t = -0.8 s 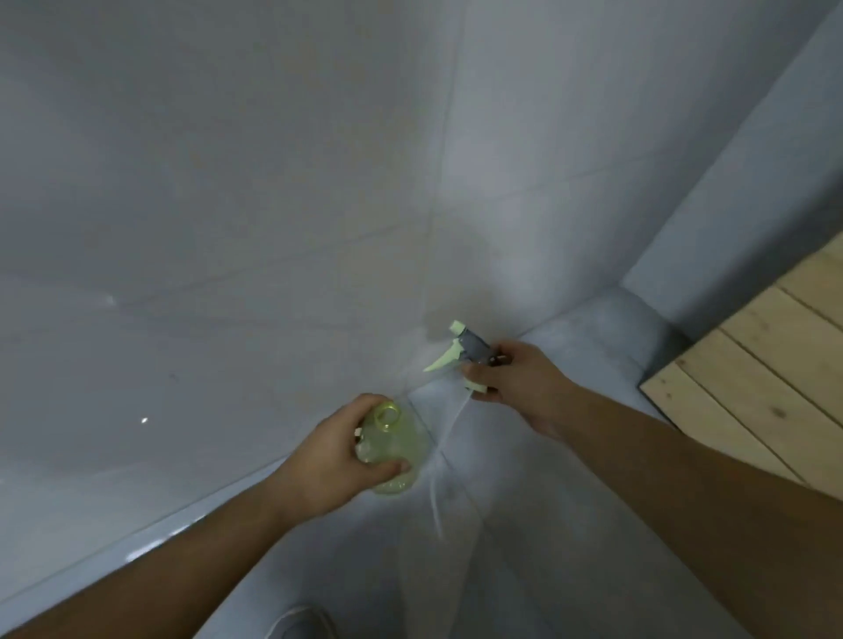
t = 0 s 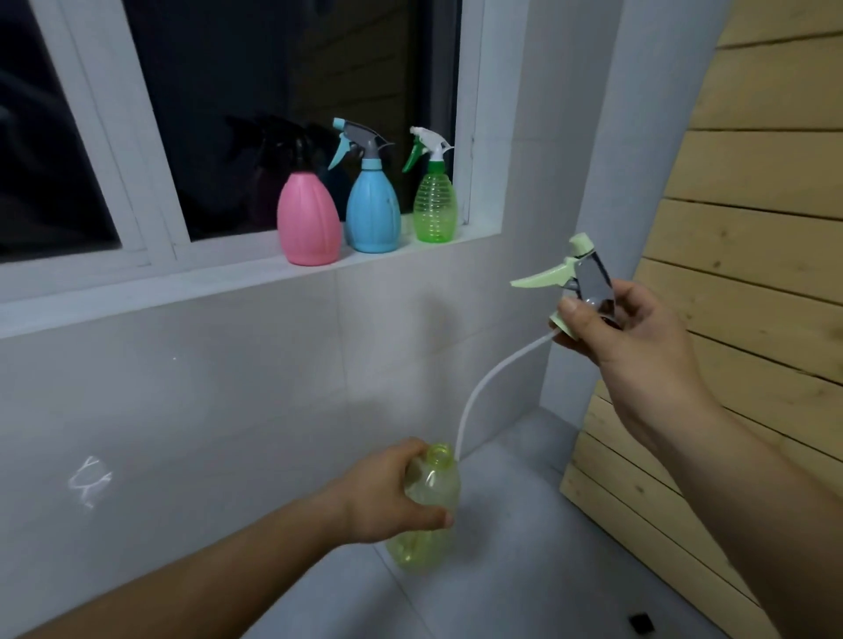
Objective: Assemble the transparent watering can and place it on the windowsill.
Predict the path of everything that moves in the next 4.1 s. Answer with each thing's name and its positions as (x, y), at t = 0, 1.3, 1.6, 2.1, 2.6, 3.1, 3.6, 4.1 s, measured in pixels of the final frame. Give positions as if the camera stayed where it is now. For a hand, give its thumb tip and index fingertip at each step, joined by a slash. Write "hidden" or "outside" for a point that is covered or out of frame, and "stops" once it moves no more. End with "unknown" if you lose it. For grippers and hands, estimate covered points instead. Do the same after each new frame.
transparent yellow-green bottle: (425, 509) (445, 519) (442, 528) (444, 522) (437, 515) (436, 497) (352, 364) (218, 220)
gray and light green spray head with tube: (585, 279) (476, 389) (478, 395) (476, 385) (474, 386) (467, 379) (321, 242) (193, 93)
left hand: (453, 518)/(439, 466) (491, 481)/(482, 437) (485, 490)/(488, 439) (495, 484)/(486, 444) (486, 480)/(474, 440) (486, 471)/(462, 441) (358, 325)/(331, 310) (234, 201)/(206, 170)
right hand: (564, 299)/(571, 283) (465, 420)/(459, 392) (473, 430)/(455, 397) (462, 423)/(456, 394) (460, 422)/(452, 401) (455, 418)/(455, 404) (404, 354)/(385, 340) (246, 192)/(216, 205)

